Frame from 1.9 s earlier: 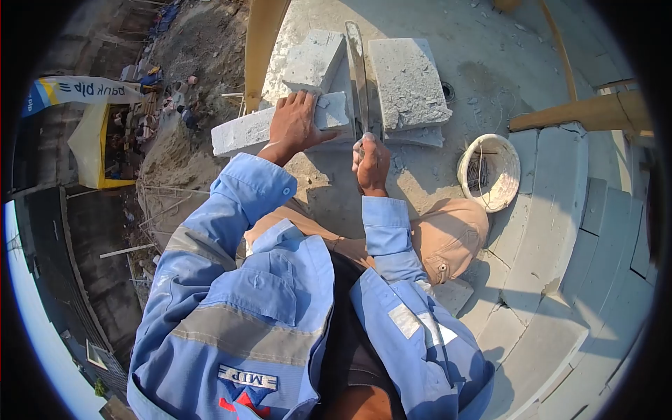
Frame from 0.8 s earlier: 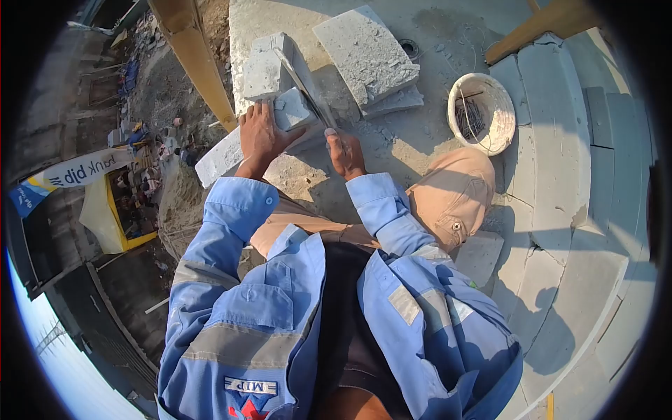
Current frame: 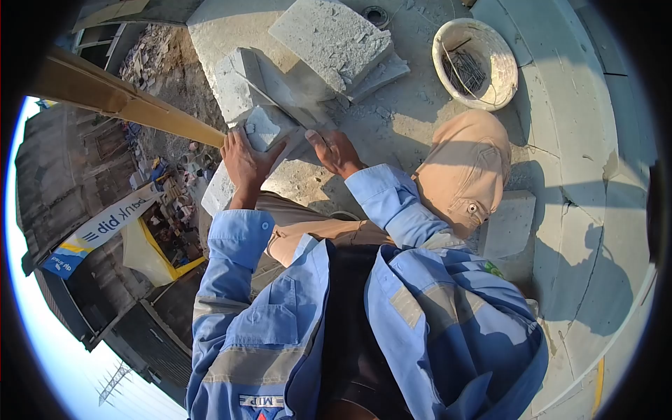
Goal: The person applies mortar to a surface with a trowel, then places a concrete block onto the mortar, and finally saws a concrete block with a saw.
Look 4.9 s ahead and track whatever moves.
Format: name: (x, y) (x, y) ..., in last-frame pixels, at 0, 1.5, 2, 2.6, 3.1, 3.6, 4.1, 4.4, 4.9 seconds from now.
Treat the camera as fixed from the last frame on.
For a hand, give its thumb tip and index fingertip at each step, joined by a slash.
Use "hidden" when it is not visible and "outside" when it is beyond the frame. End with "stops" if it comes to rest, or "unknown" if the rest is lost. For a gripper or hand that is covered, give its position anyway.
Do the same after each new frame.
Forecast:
long grey aerated concrete block: (239, 160) (235, 163) (235, 169) (238, 163) (238, 159) (238, 158) (234, 164) (244, 149) (252, 144)
long machete-like blade with wooden handle: (281, 107) (296, 110) (265, 99) (282, 109) (288, 105) (281, 112) (306, 110) (332, 114) (367, 128)
left hand: (285, 143)/(245, 128) (285, 143)/(244, 128) (283, 142)/(245, 130) (283, 142)/(245, 129) (284, 143)/(244, 126) (284, 143)/(243, 128) (283, 144)/(244, 126) (289, 130)/(251, 105) (348, 138)/(306, 88)
right hand: (310, 133)/(315, 145) (322, 133)/(335, 146) (303, 130)/(308, 147) (315, 139)/(323, 147) (316, 138)/(326, 152) (313, 140)/(322, 150) (330, 138)/(336, 151) (344, 140)/(361, 141) (366, 145)/(377, 144)

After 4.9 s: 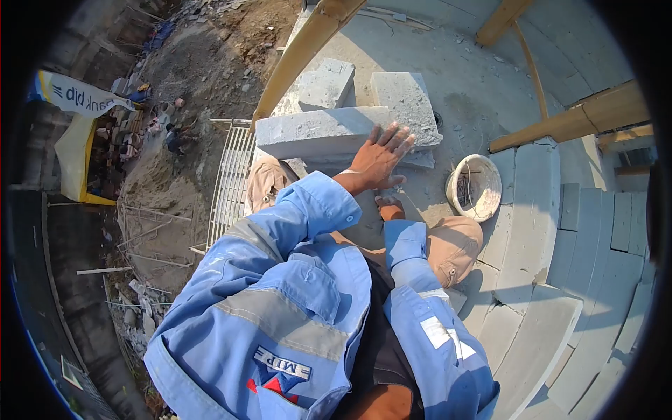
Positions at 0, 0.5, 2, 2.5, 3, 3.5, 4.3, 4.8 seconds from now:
long grey aerated concrete block: (323, 132) (321, 131) (307, 126) (310, 127) (308, 121) (325, 163) (325, 146) (326, 131)
long machete-like blade with wooden handle: (382, 187) (375, 187) (363, 127) (364, 170) (382, 161) (401, 149) (403, 123) (403, 144)
left hand: (403, 180)/(409, 133) (276, 159)/(243, 118) (337, 123)/(319, 83) (331, 125)/(320, 74) (303, 130)/(293, 82) (282, 145)/(286, 152) (265, 128)/(269, 133) (329, 147)/(324, 106)
right hand: (374, 198)/(379, 203) (393, 199)/(400, 197) (349, 179)/(359, 182) (359, 199)/(365, 204) (371, 194)/(377, 198) (385, 189)/(389, 190) (385, 160)/(383, 154) (389, 172)/(389, 179)

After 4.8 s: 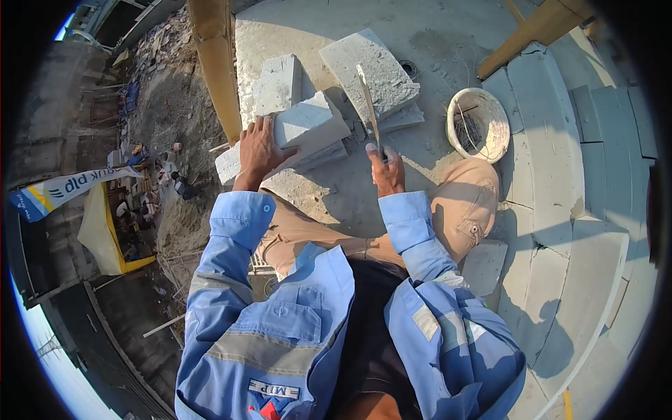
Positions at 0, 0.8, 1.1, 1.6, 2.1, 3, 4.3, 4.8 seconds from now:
long grey aerated concrete block: (286, 136) (270, 152) (273, 148) (275, 147) (274, 146) (264, 155) (269, 149) (261, 156)
long machete-like blade with wooden handle: (372, 113) (325, 112) (328, 115) (327, 111) (326, 109) (328, 109) (334, 96) (329, 112)
left hand: (295, 152)/(271, 114) (310, 151)/(283, 116) (311, 147)/(284, 114) (312, 148)/(284, 118) (315, 148)/(285, 116) (312, 146)/(286, 117) (313, 146)/(286, 115) (312, 148)/(286, 123)
right hand: (368, 150)/(373, 156) (349, 147)/(346, 169) (348, 145)/(346, 166) (343, 143)/(343, 162) (347, 143)/(346, 161) (346, 139)/(346, 164) (351, 129)/(343, 153) (345, 134)/(344, 159)

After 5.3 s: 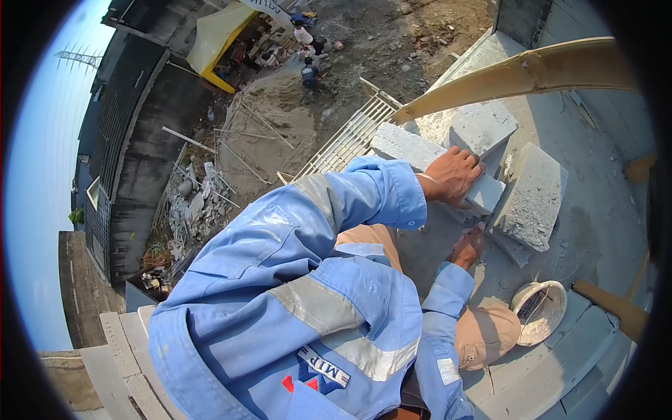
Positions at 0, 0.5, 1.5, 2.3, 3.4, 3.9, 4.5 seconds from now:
long grey aerated concrete block: (433, 164) (433, 163) (437, 169) (438, 167) (448, 172) stops

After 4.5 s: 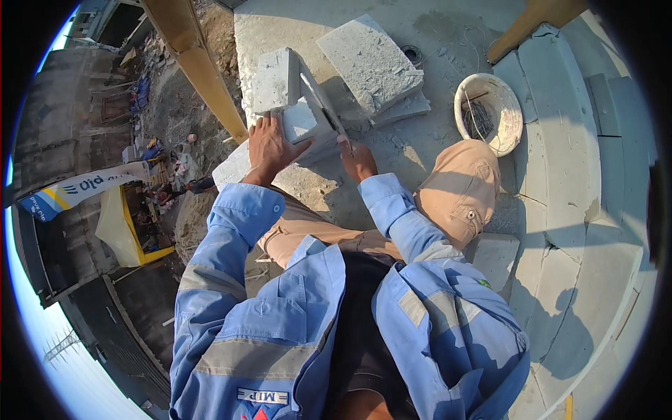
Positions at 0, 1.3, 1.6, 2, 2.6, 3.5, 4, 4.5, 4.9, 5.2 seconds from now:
long grey aerated concrete block: (266, 145) (265, 150) (265, 150) (263, 150) (258, 158) (268, 147) (269, 149) (259, 158) stops
left hand: (309, 141)/(275, 112) (305, 145)/(287, 107) stops
right hand: (341, 136)/(345, 152) (341, 150)/(349, 167) (343, 154)/(350, 168) (344, 150)/(346, 167) (347, 152)/(350, 171) (345, 145)/(349, 164) (347, 149)/(347, 167) (346, 143)/(346, 163) (343, 137)/(343, 158) (343, 137)/(344, 155)

